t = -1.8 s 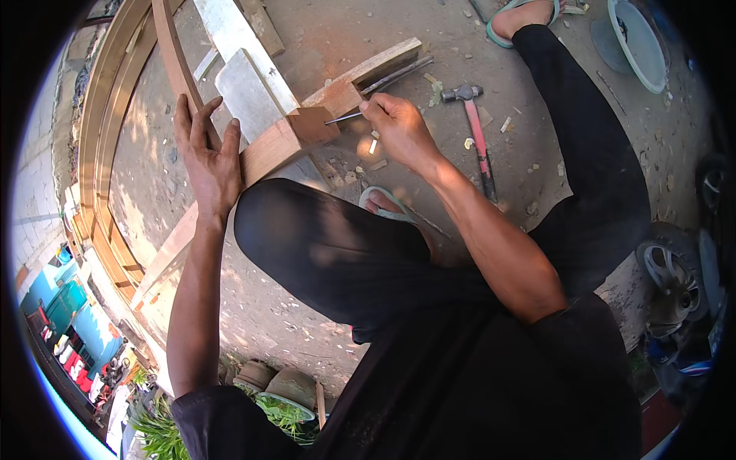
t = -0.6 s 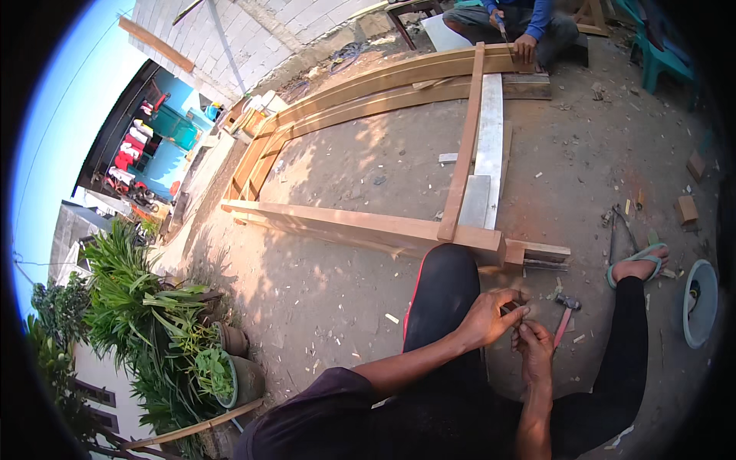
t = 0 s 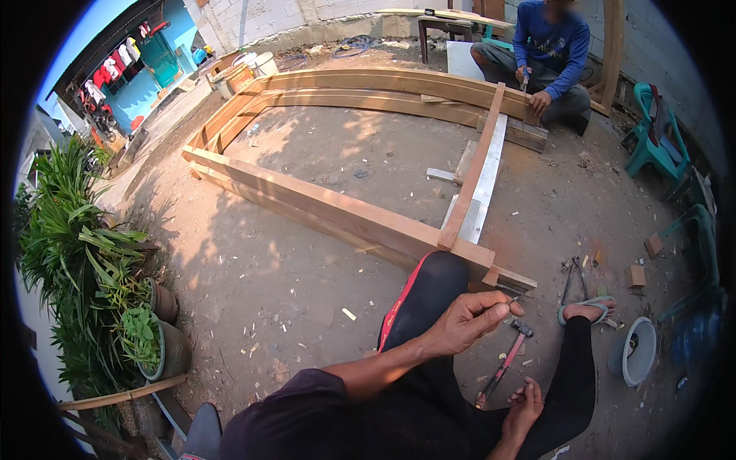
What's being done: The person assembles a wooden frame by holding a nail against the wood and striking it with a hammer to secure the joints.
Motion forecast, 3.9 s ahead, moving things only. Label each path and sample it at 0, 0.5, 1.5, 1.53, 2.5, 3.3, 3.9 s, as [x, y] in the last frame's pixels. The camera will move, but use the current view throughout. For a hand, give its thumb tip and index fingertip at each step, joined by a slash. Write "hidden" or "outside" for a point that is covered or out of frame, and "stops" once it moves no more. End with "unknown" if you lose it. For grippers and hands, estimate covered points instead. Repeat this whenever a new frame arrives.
long steel nail: [512, 300] [465, 269] [406, 231] [406, 231] [416, 233] stops
ball-peen hammer with pink-red handle: [507, 360] [505, 360] [517, 355] [518, 354] [488, 296] [465, 237] [468, 247]
left hand: [506, 306]/[517, 315] [434, 363]/[431, 398] [389, 235]/[388, 227] [391, 234]/[389, 226] [399, 228]/[394, 225] stops
right hand: [531, 383]/[528, 377] [525, 346]/[519, 345] [511, 362]/[515, 366] [511, 361]/[515, 365] [474, 303]/[478, 303] [460, 247]/[465, 249] [470, 257]/[479, 264]

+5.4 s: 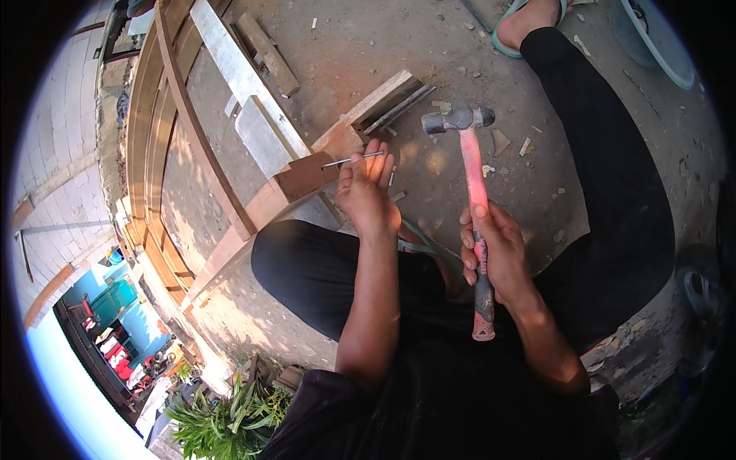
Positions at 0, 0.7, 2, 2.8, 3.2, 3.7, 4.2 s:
ball-peen hammer with pink-red handle: [477, 198] [452, 207] [474, 199] [469, 200] [504, 207] [499, 201] [497, 197]
left hand: [357, 156]/[361, 151] [350, 158]/[359, 152] [346, 159]/[354, 149] [340, 157]/[351, 145] [338, 159]/[350, 147] [341, 154]/[353, 143] [337, 151]/[349, 144]
right hand: [481, 202]/[465, 219] [457, 203]/[440, 214] [471, 202]/[456, 213] [460, 202]/[447, 215] [500, 208]/[489, 217] [495, 201]/[484, 209] [488, 194]/[488, 207]

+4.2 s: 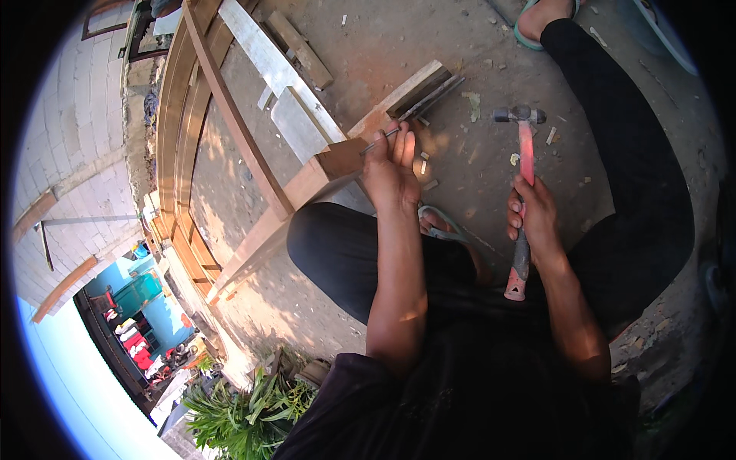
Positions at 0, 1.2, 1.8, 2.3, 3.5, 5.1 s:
long steel nail: [381, 139] [365, 147] stops
ball-peen hammer with pink-red handle: [527, 179] [520, 181] [519, 180] [519, 174] [487, 168] [485, 184]
left hand: [373, 136]/[384, 129] [356, 148]/[365, 133] [356, 150]/[366, 134] [355, 150]/[364, 138] [350, 146]/[362, 135] [344, 152]/[356, 137]
right hand: [518, 176]/[518, 189] [509, 177]/[510, 188] [510, 178]/[511, 191] [517, 189]/[509, 209] [470, 190]/[469, 209] [474, 201]/[474, 217]

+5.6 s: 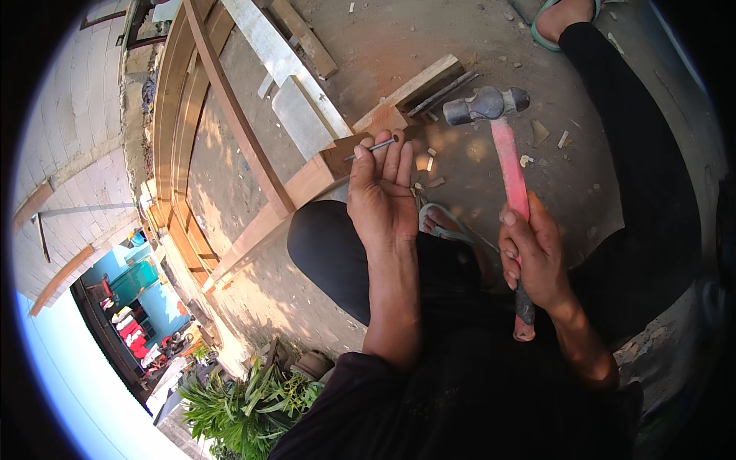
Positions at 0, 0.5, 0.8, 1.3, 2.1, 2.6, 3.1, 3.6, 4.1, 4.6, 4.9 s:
long steel nail: [371, 148] [365, 144] [366, 143] [368, 150] [374, 145] [369, 144] [369, 144] [367, 137] [357, 130] [387, 140] [380, 145]
ball-peen hammer with pink-red handle: [516, 192] [488, 190] [485, 182] [525, 176] [528, 180] [486, 199] [483, 205] [512, 195] [528, 191] stops
left hand: [357, 149]/[371, 137] [353, 146]/[369, 129] [352, 145]/[370, 128] [354, 150]/[372, 141] [361, 145]/[376, 127] [355, 145]/[372, 128] [358, 145]/[371, 128] [366, 131]/[383, 118] [358, 121]/[369, 108] [385, 136]/[401, 124] [378, 142]/[397, 134]
right hand: [512, 209]/[507, 223] [492, 204]/[485, 220] [475, 204]/[473, 222] [520, 194]/[511, 202] [523, 197]/[516, 210] [494, 206]/[482, 223] [481, 214]/[478, 229] [508, 207]/[505, 220] [521, 200]/[520, 214] [519, 208]/[513, 216] [525, 204]/[518, 213]

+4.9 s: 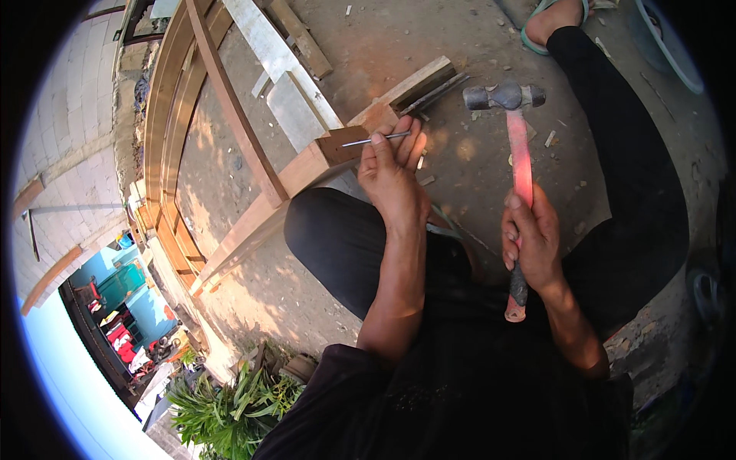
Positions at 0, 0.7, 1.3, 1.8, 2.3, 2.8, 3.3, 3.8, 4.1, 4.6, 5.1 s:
long steel nail: [376, 139] [373, 142] [374, 140] [372, 137] [359, 124] [361, 133] [358, 133] [365, 133] [372, 133] [369, 131] [376, 127]
ball-peen hammer with pink-red handle: [522, 179] [509, 193] [482, 201] [487, 198] [538, 162] [547, 170] [474, 174] [541, 160] [534, 181] [526, 181] [521, 185]
left hand: [374, 136]/[392, 129] [374, 137]/[390, 134] [372, 135]/[388, 132] [369, 134]/[386, 128] [355, 124]/[369, 110] [349, 135]/[366, 118] [347, 135]/[366, 113] [364, 120]/[376, 109] [367, 120]/[381, 105] [375, 115]/[390, 105] [368, 122]/[388, 106]
right hand: [516, 194]/[509, 203] [504, 206]/[497, 218] [481, 201]/[469, 214] [473, 202]/[466, 218] [533, 168]/[525, 184] [538, 185]/[514, 195] [463, 193]/[462, 208] [533, 173]/[526, 191] [530, 194]/[523, 209] [529, 192]/[522, 204] [521, 201]/[514, 214]

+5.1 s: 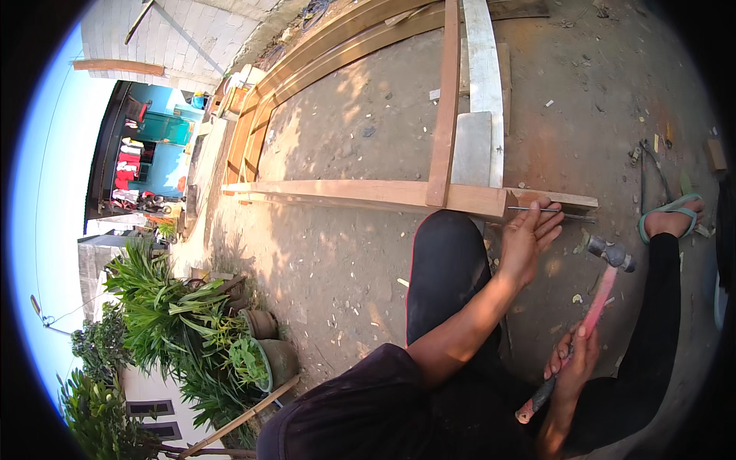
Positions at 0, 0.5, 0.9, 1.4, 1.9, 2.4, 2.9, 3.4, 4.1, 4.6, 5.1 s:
long steel nail: [532, 209] [535, 211] [529, 211] [530, 211] [539, 215] [536, 214] [529, 211] [532, 208] [526, 198] [509, 282] hidden
ball-peen hammer with pink-red handle: [592, 316] [620, 302] [608, 290] [583, 294] [597, 315] [589, 313] [588, 314] [591, 314] [585, 312] [587, 314] [591, 313]
left hand: [533, 203]/[548, 203] [532, 203]/[548, 203] [528, 205]/[544, 204] [530, 204]/[542, 202] [531, 206]/[552, 210] [529, 202]/[553, 210] [528, 203]/[546, 210] [528, 200]/[546, 205] [515, 189]/[534, 197] [512, 297]/[508, 306] [402, 190]/[401, 184]
right hand: [587, 326]/[575, 333] [610, 308]/[594, 311] [599, 297]/[584, 302] [577, 297]/[565, 307] [596, 319]/[584, 325] [586, 316]/[577, 325] stops

